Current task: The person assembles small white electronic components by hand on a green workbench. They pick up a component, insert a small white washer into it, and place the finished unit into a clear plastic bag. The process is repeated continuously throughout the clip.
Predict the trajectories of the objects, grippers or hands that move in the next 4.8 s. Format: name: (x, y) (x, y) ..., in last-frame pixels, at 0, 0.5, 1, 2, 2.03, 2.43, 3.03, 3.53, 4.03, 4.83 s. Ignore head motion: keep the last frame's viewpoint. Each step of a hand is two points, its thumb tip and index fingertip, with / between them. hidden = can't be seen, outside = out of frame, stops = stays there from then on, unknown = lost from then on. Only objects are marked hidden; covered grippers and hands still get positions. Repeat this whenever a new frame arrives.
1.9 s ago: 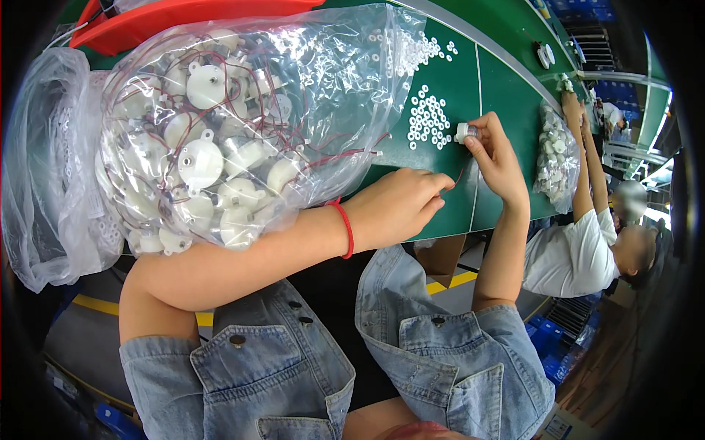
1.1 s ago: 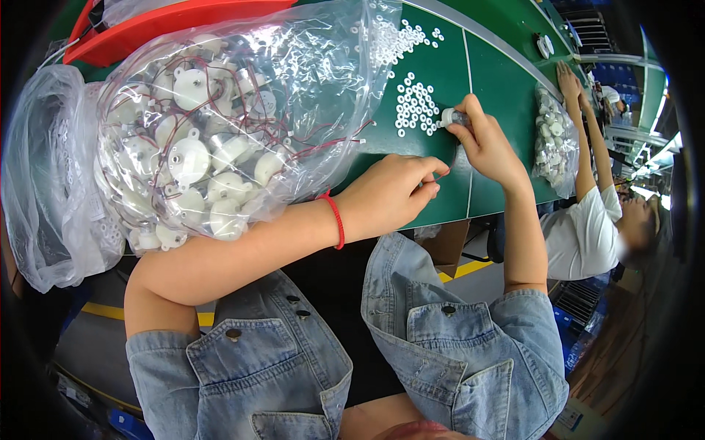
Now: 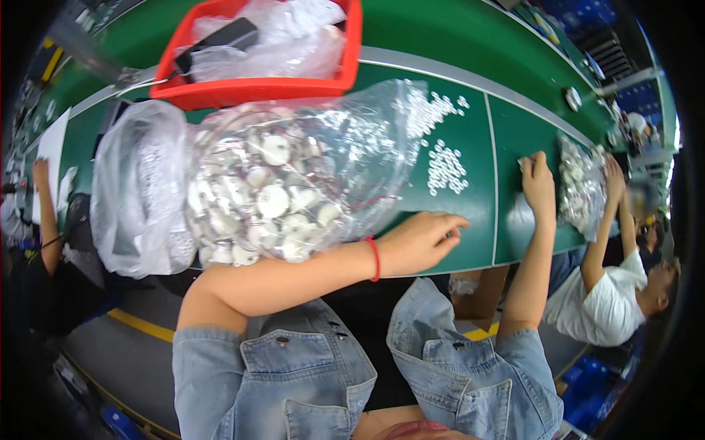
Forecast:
small white motor with wires: hidden hidden hidden (508, 228) (496, 236) (494, 235) (472, 228) (467, 231) (466, 220) (483, 192)
small white motor with wires: hidden hidden hidden (486, 233) (471, 239) (441, 248) (439, 227) (440, 244) (439, 241) (442, 237)
left hand: (455, 240)/(465, 224) (454, 242)/(459, 235) (454, 248)/(463, 238) (465, 210)/(475, 236) (459, 202)/(477, 234) (467, 221)/(467, 245) (472, 237)/(471, 230) (462, 219)/(469, 238) (453, 204)/(464, 234) (462, 241)/(466, 224)
right hand: (524, 160)/(532, 159) (363, 174)/(335, 152) (347, 192)/(328, 155) (494, 239)/(506, 208) (472, 252)/(487, 221) (480, 236)/(486, 224) (512, 243)/(491, 240) (484, 227)/(476, 208) (471, 225)/(459, 201) (486, 192)/(485, 188)

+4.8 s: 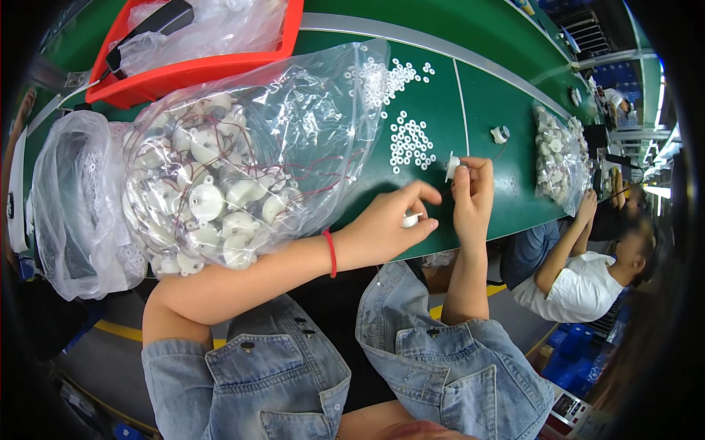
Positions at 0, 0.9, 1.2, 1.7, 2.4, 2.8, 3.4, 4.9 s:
small white motor with wires: (455, 167) (446, 157) (445, 156) (444, 157) (441, 151) (439, 151) (453, 177) (444, 228)
small white motor with wires: (411, 220) hidden hidden hidden hidden hidden hidden (401, 239)
left hand: (434, 224)/(437, 204) (403, 221)/(408, 214) (405, 221)/(407, 214) (405, 221)/(407, 217) (405, 223)/(409, 217) (404, 224)/(409, 216) (427, 216)/(425, 193) (421, 235)/(447, 204)
right hand: (459, 168)/(458, 163) (449, 149)/(454, 153) (447, 149)/(454, 154) (444, 150)/(457, 154) (441, 154)/(452, 146) (437, 154)/(449, 144) (473, 163)/(461, 168) (428, 239)/(448, 199)

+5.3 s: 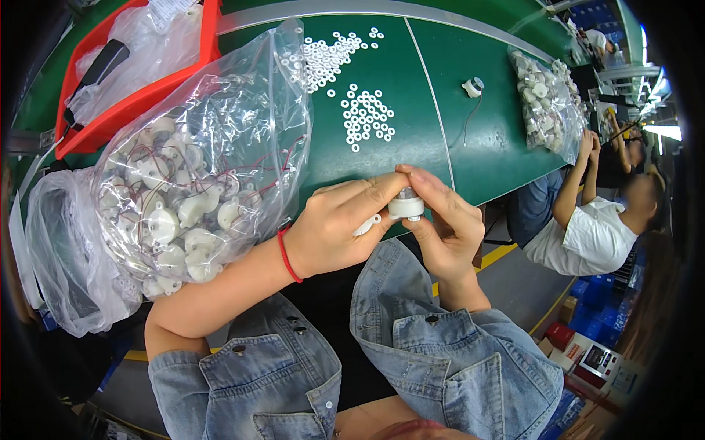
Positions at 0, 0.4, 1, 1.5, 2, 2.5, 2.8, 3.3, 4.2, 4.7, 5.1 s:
small white motor with wires: (407, 205) (427, 153) (463, 107) stops
small white motor with wires: (367, 224) (365, 191) (379, 192) (407, 178) (394, 192) (402, 175) (401, 182) (424, 133) (421, 125) (429, 134) (424, 146)
left hand: (393, 214)/(407, 172) (394, 176)/(388, 143) (368, 156)/(386, 141) (409, 209)/(402, 152) (402, 210)/(406, 175) (402, 196)/(406, 158) (393, 180)/(402, 154) (392, 183)/(401, 163) (407, 201)/(414, 194) stops
right hand: (398, 219)/(410, 175) (435, 153)/(430, 132) (392, 196)/(400, 155) (396, 193)/(406, 154) (389, 205)/(407, 170) (398, 194)/(415, 155) (386, 195)/(407, 160) (420, 140)/(422, 125) (417, 121)/(416, 117) (443, 124)/(429, 117) (439, 138)/(431, 130)

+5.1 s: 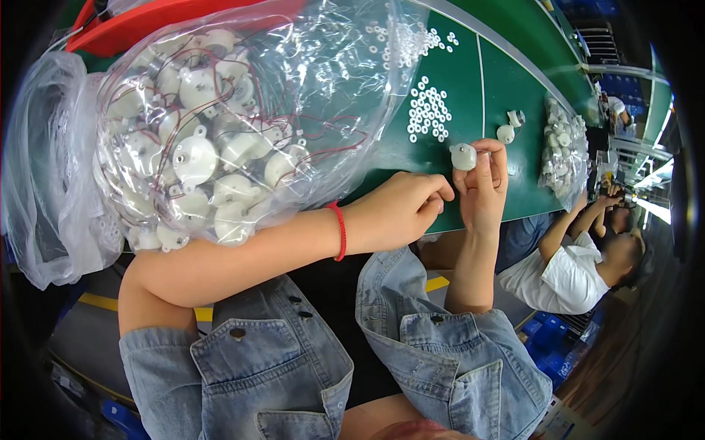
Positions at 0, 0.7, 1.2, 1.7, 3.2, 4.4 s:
small white motor with wires: (464, 156) (462, 140) (460, 140) (460, 139) (496, 112) (496, 112)
right hand: (484, 154)/(477, 144) (466, 136)/(466, 132) (461, 135)/(464, 130) (459, 136)/(466, 130) (444, 110)/(432, 89) (379, 47)/(346, 40)

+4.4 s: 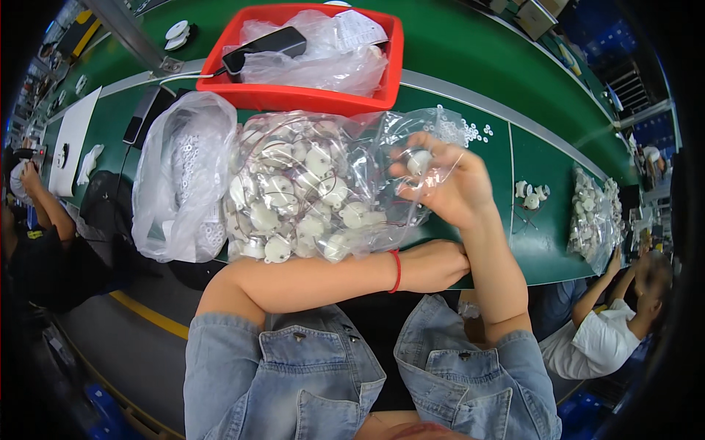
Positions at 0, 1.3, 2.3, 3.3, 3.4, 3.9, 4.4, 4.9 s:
small white motor with wires: (419, 163) (500, 247) (506, 243) (542, 211) (565, 215) (489, 216) stops
small white motor with wires: hidden (515, 262) (451, 259) (456, 262) hidden hidden hidden hidden
left hand: (466, 272)/(469, 269) (467, 216)/(484, 246) (478, 264)/(477, 261) (466, 265)/(474, 257) (465, 277)/(472, 275) (469, 289)/(469, 285) stops
right hand: (430, 145)/(409, 139) (481, 263)/(494, 225) (501, 253)/(502, 225) (556, 218)/(543, 210) (574, 224)/(563, 210) (490, 217)/(492, 207) stops

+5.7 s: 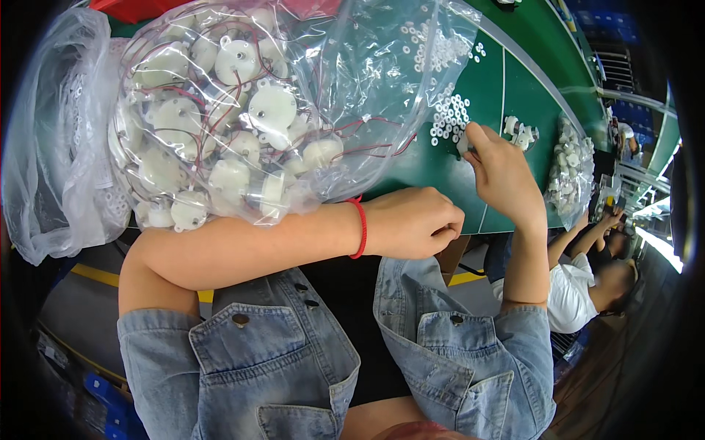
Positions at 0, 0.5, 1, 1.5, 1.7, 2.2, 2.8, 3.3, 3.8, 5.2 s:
small white motor with wires: (466, 142) (497, 139) (512, 133) stops
small white motor with wires: hidden (445, 197) (448, 191) (488, 199) (482, 198) (454, 216) (489, 169) (484, 162) (473, 152) (470, 144)
left hand: (446, 233)/(443, 234) (448, 216)/(471, 186) (447, 206)/(470, 170) (482, 231)/(485, 199) (469, 252)/(476, 204) (462, 221)/(454, 162) (459, 206)/(451, 217) (442, 210)/(443, 200) (454, 202)/(449, 194) (459, 198)/(453, 190)
right hand: (471, 154)/(474, 140) (496, 143)/(505, 142) (455, 202)/(486, 171) (477, 213)/(487, 184) (487, 219)/(476, 179) (461, 242)/(445, 193) (500, 182)/(487, 153) (507, 158)/(487, 149) (477, 154)/(477, 142) (470, 151)/(475, 137)

